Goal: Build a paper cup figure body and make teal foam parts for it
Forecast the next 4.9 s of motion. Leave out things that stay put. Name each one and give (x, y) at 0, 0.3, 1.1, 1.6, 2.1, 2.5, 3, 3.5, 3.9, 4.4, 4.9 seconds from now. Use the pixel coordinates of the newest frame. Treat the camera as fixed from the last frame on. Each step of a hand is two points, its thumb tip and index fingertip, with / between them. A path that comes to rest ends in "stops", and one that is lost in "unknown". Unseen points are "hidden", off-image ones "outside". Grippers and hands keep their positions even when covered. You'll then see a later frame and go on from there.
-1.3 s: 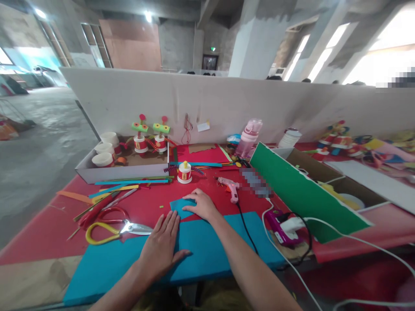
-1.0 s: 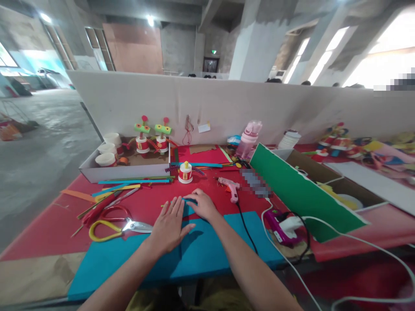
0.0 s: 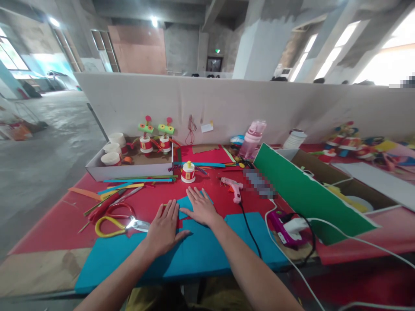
small teal foam piece: (189, 206) (186, 206) (197, 198) (196, 198) (192, 205) (190, 206) (186, 198) (179, 196) (183, 182) (199, 180) (213, 179)
scissors with yellow and red handles: (123, 223) (123, 223) (123, 223) (123, 223) (123, 223) (123, 223) (123, 223) (123, 223) (123, 223) (131, 226) (135, 223)
left hand: (190, 231)/(181, 205) (166, 219)/(166, 203) (156, 215)/(163, 209) (195, 209)/(197, 195) (164, 217)/(168, 205) (162, 218)/(171, 206) (181, 206)/(184, 195) (172, 204)/(174, 190) (169, 189)/(165, 199) (136, 214)/(141, 212) (126, 225)/(131, 217)
right hand: (181, 208)/(187, 190) (181, 210)/(187, 189) (179, 207)/(180, 191) (200, 193)/(194, 184) (196, 194)/(193, 185) (190, 186)/(184, 182) (184, 208)/(182, 185) (186, 193)/(182, 194) (202, 174)/(202, 169) (189, 183)/(196, 190) (203, 175)/(206, 184)

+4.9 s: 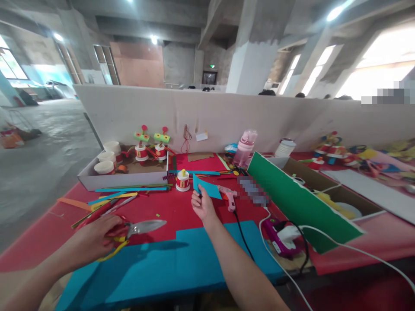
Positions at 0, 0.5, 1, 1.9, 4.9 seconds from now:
small teal foam piece: (207, 187) (216, 186) (219, 184) (218, 184) (188, 197)
scissors with yellow and red handles: (124, 234) (185, 210) (185, 222) (184, 221) (100, 225)
left hand: (115, 238)/(122, 229) (194, 214)/(196, 215) (191, 229)/(195, 231) (191, 228)/(195, 228) unknown
right hand: (197, 183)/(200, 193) (207, 179)/(208, 190) (210, 179)/(210, 188) (208, 178)/(207, 188) (183, 208)/(187, 212)

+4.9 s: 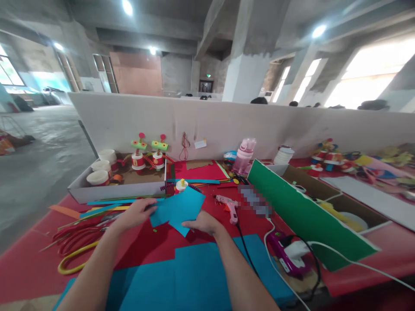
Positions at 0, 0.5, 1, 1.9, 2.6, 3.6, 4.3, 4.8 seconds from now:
small teal foam piece: (187, 210) (183, 210) (183, 216) (181, 204) (183, 204) (185, 213) (182, 210) (179, 207)
pink hot glue gun: (229, 206) (229, 206) (229, 206) (229, 206) (229, 206) (228, 208) (200, 223) (195, 226)
right hand: (182, 223)/(187, 226) (178, 224)/(175, 218) (197, 194)/(186, 204) (199, 194)/(194, 197) (210, 205)/(209, 206) (229, 207)/(229, 207) (202, 225)/(201, 220) (200, 227)/(201, 215)

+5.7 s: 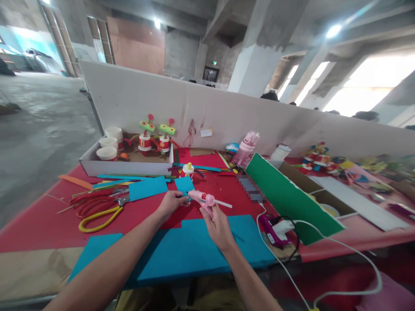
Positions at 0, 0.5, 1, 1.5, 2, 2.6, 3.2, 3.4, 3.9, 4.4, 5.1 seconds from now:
pink hot glue gun: (204, 200) (202, 200) (202, 201) (204, 201) (207, 200) (209, 200) (212, 200) (213, 200) (212, 200) (215, 199) (218, 200)
right hand: (203, 208)/(203, 199) (201, 209)/(201, 199) (201, 209)/(200, 200) (202, 209)/(202, 200) (205, 209)/(205, 200) (207, 209)/(208, 200) (210, 208)/(210, 201) (211, 208)/(211, 200) (211, 208)/(211, 201) (214, 208)/(214, 201) (216, 207)/(217, 198)

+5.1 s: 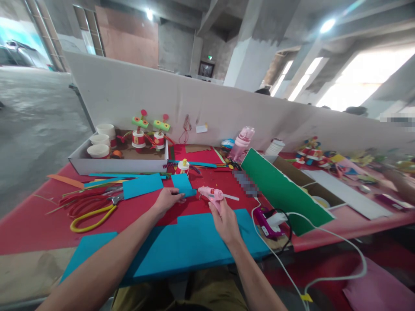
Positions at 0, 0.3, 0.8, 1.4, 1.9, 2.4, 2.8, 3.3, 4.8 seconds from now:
pink hot glue gun: (213, 195) (214, 195) (208, 196) (207, 195) (203, 195) (197, 194) (197, 195) (199, 195) (206, 195)
right hand: (212, 203)/(213, 193) (212, 202)/(213, 193) (206, 204)/(207, 196) (205, 203)/(206, 195) (201, 203)/(202, 196) (196, 203)/(197, 196) (196, 203)/(197, 196) (197, 203)/(198, 195) (205, 202)/(206, 193)

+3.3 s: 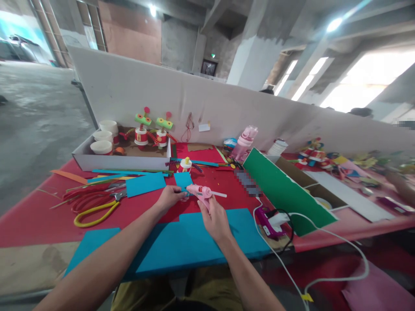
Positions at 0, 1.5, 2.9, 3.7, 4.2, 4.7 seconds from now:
pink hot glue gun: (202, 193) (209, 193) (209, 193) (232, 190) (227, 182) (227, 186)
left hand: (191, 194)/(187, 196) (191, 193)/(186, 196) (192, 193)/(187, 196) (190, 192)/(188, 194) (181, 196)/(183, 200) (180, 190)/(179, 195)
right hand: (200, 201)/(201, 193) (208, 200)/(209, 192) (206, 201)/(206, 194) (226, 194)/(224, 198) (225, 186)/(225, 189) (205, 169)/(198, 175)

